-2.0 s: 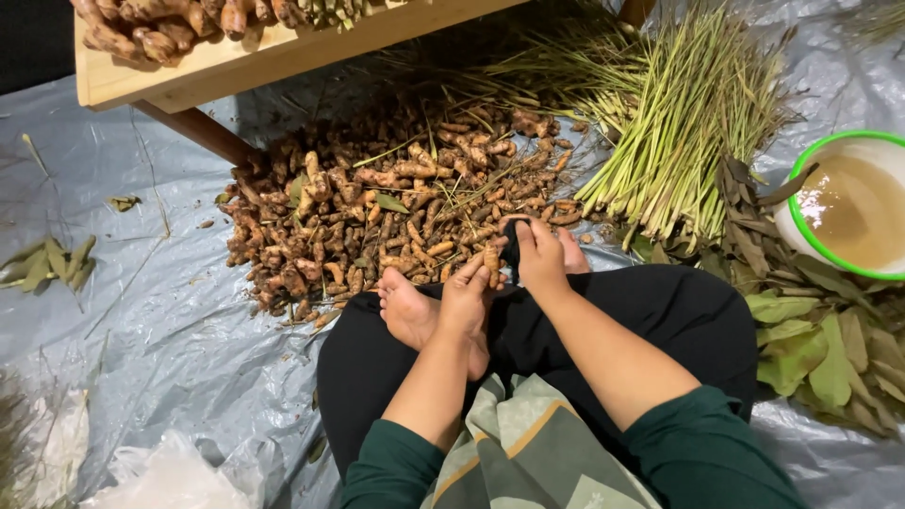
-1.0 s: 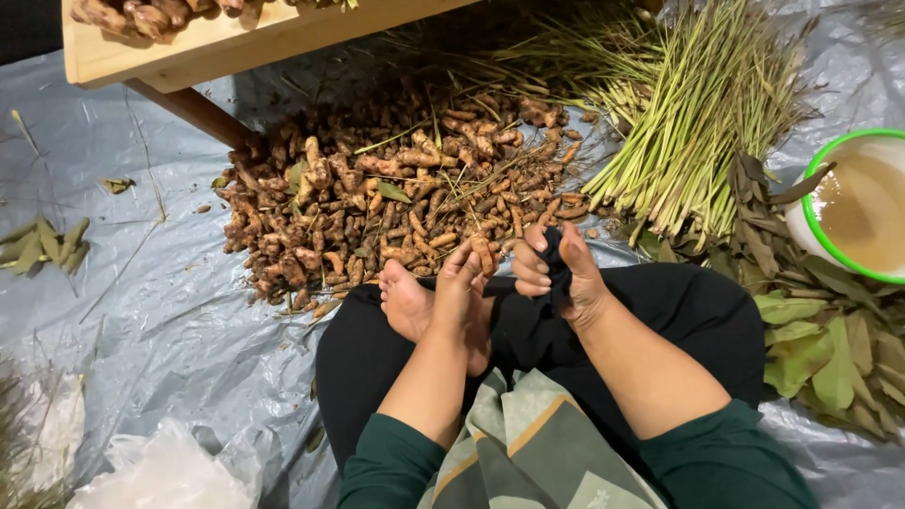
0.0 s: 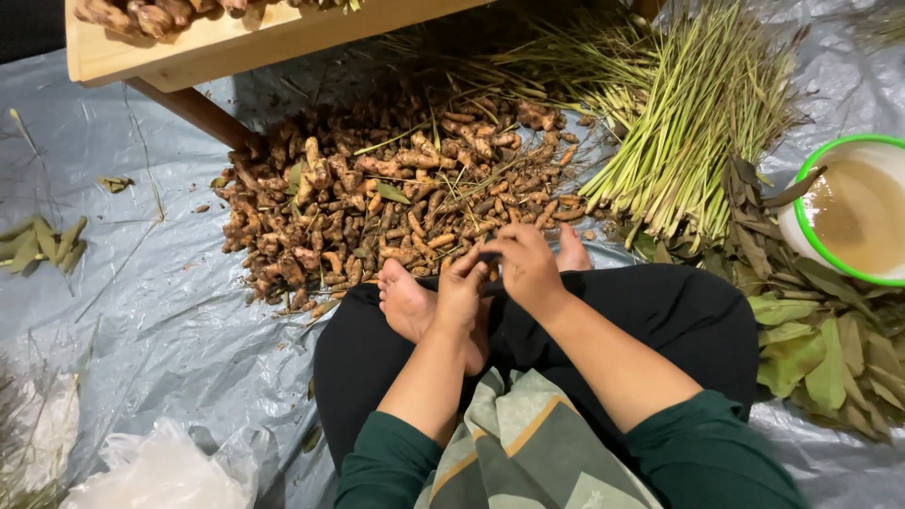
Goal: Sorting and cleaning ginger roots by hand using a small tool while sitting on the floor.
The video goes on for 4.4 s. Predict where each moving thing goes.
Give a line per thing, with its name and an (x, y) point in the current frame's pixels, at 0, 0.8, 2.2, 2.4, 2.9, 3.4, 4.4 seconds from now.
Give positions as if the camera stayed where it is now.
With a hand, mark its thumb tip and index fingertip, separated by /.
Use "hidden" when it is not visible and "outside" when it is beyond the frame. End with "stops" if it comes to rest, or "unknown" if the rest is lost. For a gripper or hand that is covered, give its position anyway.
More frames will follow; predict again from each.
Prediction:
small black scrubbing cloth: (491, 256) (496, 238) (519, 248) (495, 243) (506, 247) stops
slender orange-brown root: (489, 267) (486, 257) (481, 249) (474, 248) (479, 244) (485, 252) (496, 268)
left hand: (489, 264)/(481, 244) (488, 261)/(479, 241) (483, 258)/(471, 239) (485, 256)/(476, 240) (493, 253)/(483, 233) (500, 254)/(492, 240) (495, 255)/(501, 251)
right hand: (503, 242)/(481, 247) (502, 230)/(490, 234) (530, 226)/(529, 224) (492, 243)/(488, 241) (499, 239)/(493, 239) (508, 227)/(505, 241) (505, 223)/(498, 237)

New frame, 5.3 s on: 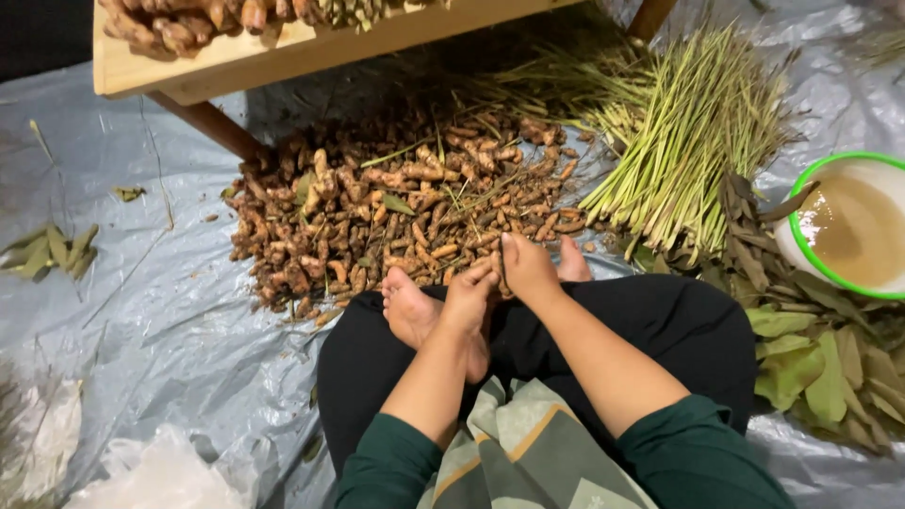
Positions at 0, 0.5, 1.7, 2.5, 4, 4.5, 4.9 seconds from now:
small black scrubbing cloth: (502, 257) (521, 257) (551, 204) (576, 135) (455, 271) (444, 285) (449, 278)
slender orange-brown root: (498, 269) (489, 264) (540, 146) hidden hidden hidden hidden
knobby bent orange root: hidden hidden hidden hidden hidden (394, 262) (340, 224)
left hand: (501, 274)/(497, 259) (490, 269)/(490, 259) (476, 252)/(483, 251) (472, 259)/(487, 263) (398, 274)/(395, 271) (386, 259)/(385, 259) (336, 233)/(328, 233)
right hand: (502, 239)/(501, 251) (530, 235)/(514, 231) (547, 172)/(541, 177) (583, 103)/(576, 113) (460, 280)/(451, 260) (450, 292)/(438, 277) (460, 301)/(443, 289)

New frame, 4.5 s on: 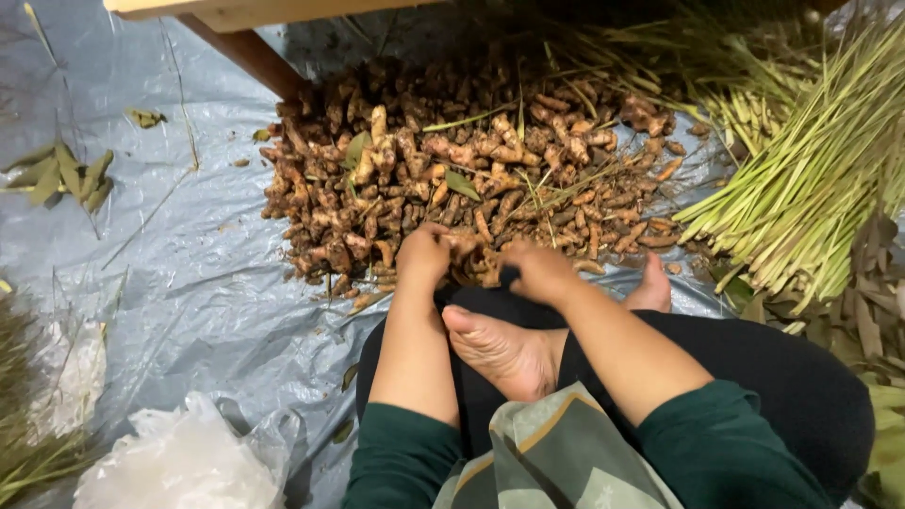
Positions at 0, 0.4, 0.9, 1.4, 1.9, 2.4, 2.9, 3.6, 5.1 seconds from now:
small black scrubbing cloth: (508, 276) (512, 264) (516, 251) (520, 239) (555, 232) (564, 213) (535, 215) (500, 237) (507, 205)
knobby bent orange root: (455, 243) (400, 195) (399, 196) (418, 203) (526, 218) (541, 192) (485, 206) (475, 215) (480, 207)
left hand: (447, 240)/(445, 237) (395, 206)/(384, 203) (390, 200)/(378, 199) (405, 208)/(392, 205) (527, 247)/(514, 209) (477, 194)/(492, 196) (480, 194)/(489, 183) (461, 189)/(501, 193) (494, 212)/(489, 201)
right hand: (514, 286)/(501, 264) (518, 290)/(500, 272) (506, 267)/(510, 272) (525, 247)/(532, 235) (508, 225)/(529, 227) (550, 189)/(555, 189) (555, 175)/(532, 181) (481, 222)/(477, 217) (507, 207)/(495, 174)

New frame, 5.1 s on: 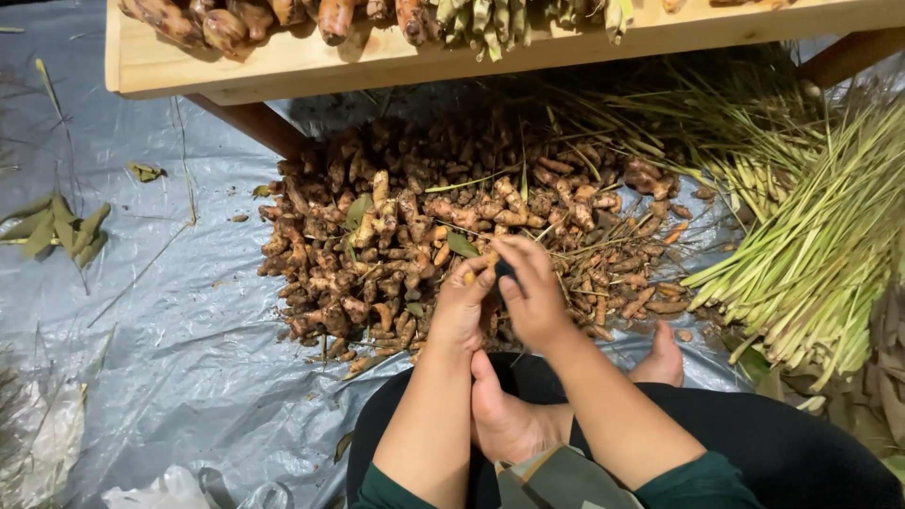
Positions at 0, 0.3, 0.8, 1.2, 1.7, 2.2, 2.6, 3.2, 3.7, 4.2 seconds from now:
small black scrubbing cloth: (505, 271) (519, 272) (536, 268) (526, 270) (554, 260) (511, 279) (513, 281) (520, 280) (514, 273) (512, 272)
knobby bent orange root: (479, 266) (496, 276) (507, 280) (507, 277) (502, 267) (486, 262) (487, 264) (482, 280) (482, 284) (479, 273)
left hand: (493, 271)/(488, 259) (511, 279)/(504, 271) (517, 284)/(510, 271) (506, 280)/(503, 274) (496, 269)/(500, 250) (498, 273)/(488, 248) (500, 275)/(491, 248) (506, 283)/(497, 254) (508, 285)/(497, 260) (506, 280)/(489, 259)
right hand: (505, 275)/(492, 241) (532, 248)/(509, 251) (551, 239)/(525, 241) (541, 240)/(514, 257) (575, 225)/(559, 234) (521, 264)/(499, 271) (533, 268)/(500, 272) (542, 281)/(510, 268) (506, 265)/(494, 252) (517, 265)/(500, 245)

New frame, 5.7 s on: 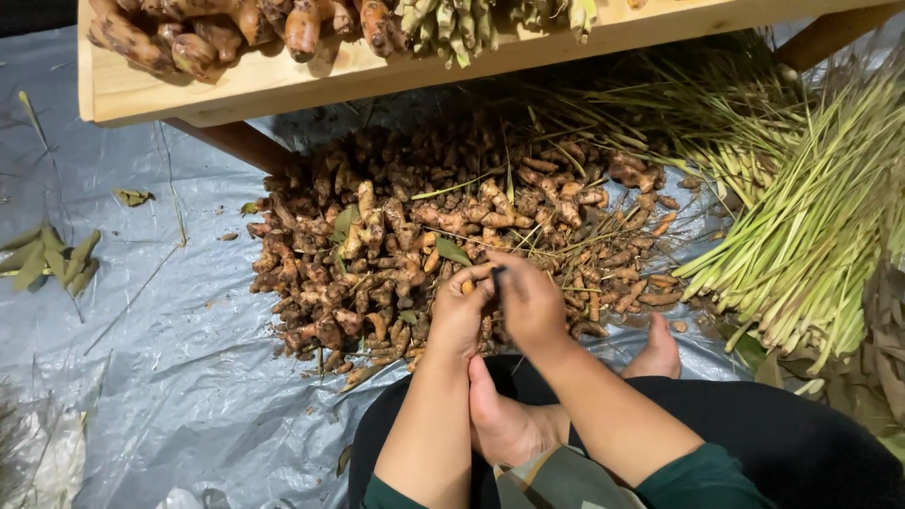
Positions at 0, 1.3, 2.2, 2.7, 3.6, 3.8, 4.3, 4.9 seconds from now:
small black scrubbing cloth: (498, 276) (507, 279) (534, 268) (514, 268) (520, 275) (504, 294) (508, 280) (489, 303)
knobby bent orange root: (468, 286) (474, 290) (498, 284) (497, 294) (507, 293) (481, 272) (499, 297) (477, 276)
left hand: (492, 282)/(488, 272) (500, 289)/(495, 270) (499, 284)/(497, 263) (499, 288)/(490, 260) (505, 289)/(500, 262) (482, 281)/(478, 258) (500, 291)/(495, 264) (481, 282)/(476, 258)
right hand: (504, 273)/(488, 257) (507, 268)/(512, 280) (535, 243)/(528, 245) (503, 267)/(497, 251) (517, 266)/(509, 264) (520, 273)/(495, 285) (509, 267)/(499, 270) (507, 296)/(483, 290)

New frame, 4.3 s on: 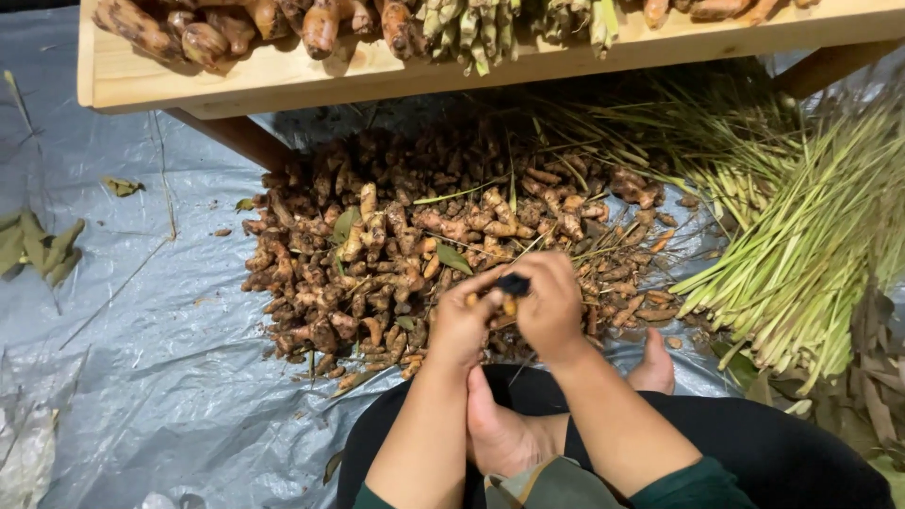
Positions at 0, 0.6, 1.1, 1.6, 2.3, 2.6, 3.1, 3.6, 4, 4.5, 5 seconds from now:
small black scrubbing cloth: (513, 284) (494, 306) (514, 281) (518, 275) (536, 277) (516, 286) (524, 281) (512, 300) (517, 286) (507, 305) (510, 313)
knobby bent orange root: (501, 300) (479, 278) (503, 301) (500, 297) (500, 293) (497, 298) (503, 291) (486, 302) (498, 303) (478, 288) (477, 286)
left hand: (501, 294)/(498, 267) (483, 284)/(478, 259) (502, 296)/(498, 270) (494, 290)/(493, 270) (510, 300)/(506, 279) (498, 289)/(504, 277) (498, 291)/(498, 269) (495, 300)/(495, 278) (491, 299)/(488, 277) (485, 294)/(485, 272) (481, 293)/(480, 271)
right hand: (515, 271)/(505, 273) (513, 300)/(487, 292) (534, 267)/(507, 271) (524, 264)/(509, 267) (526, 275)/(524, 264) (532, 266)/(504, 275) (523, 270)/(507, 271) (524, 280)/(496, 287) (519, 269)/(503, 282) (502, 292)/(494, 297) (520, 300)/(493, 302)

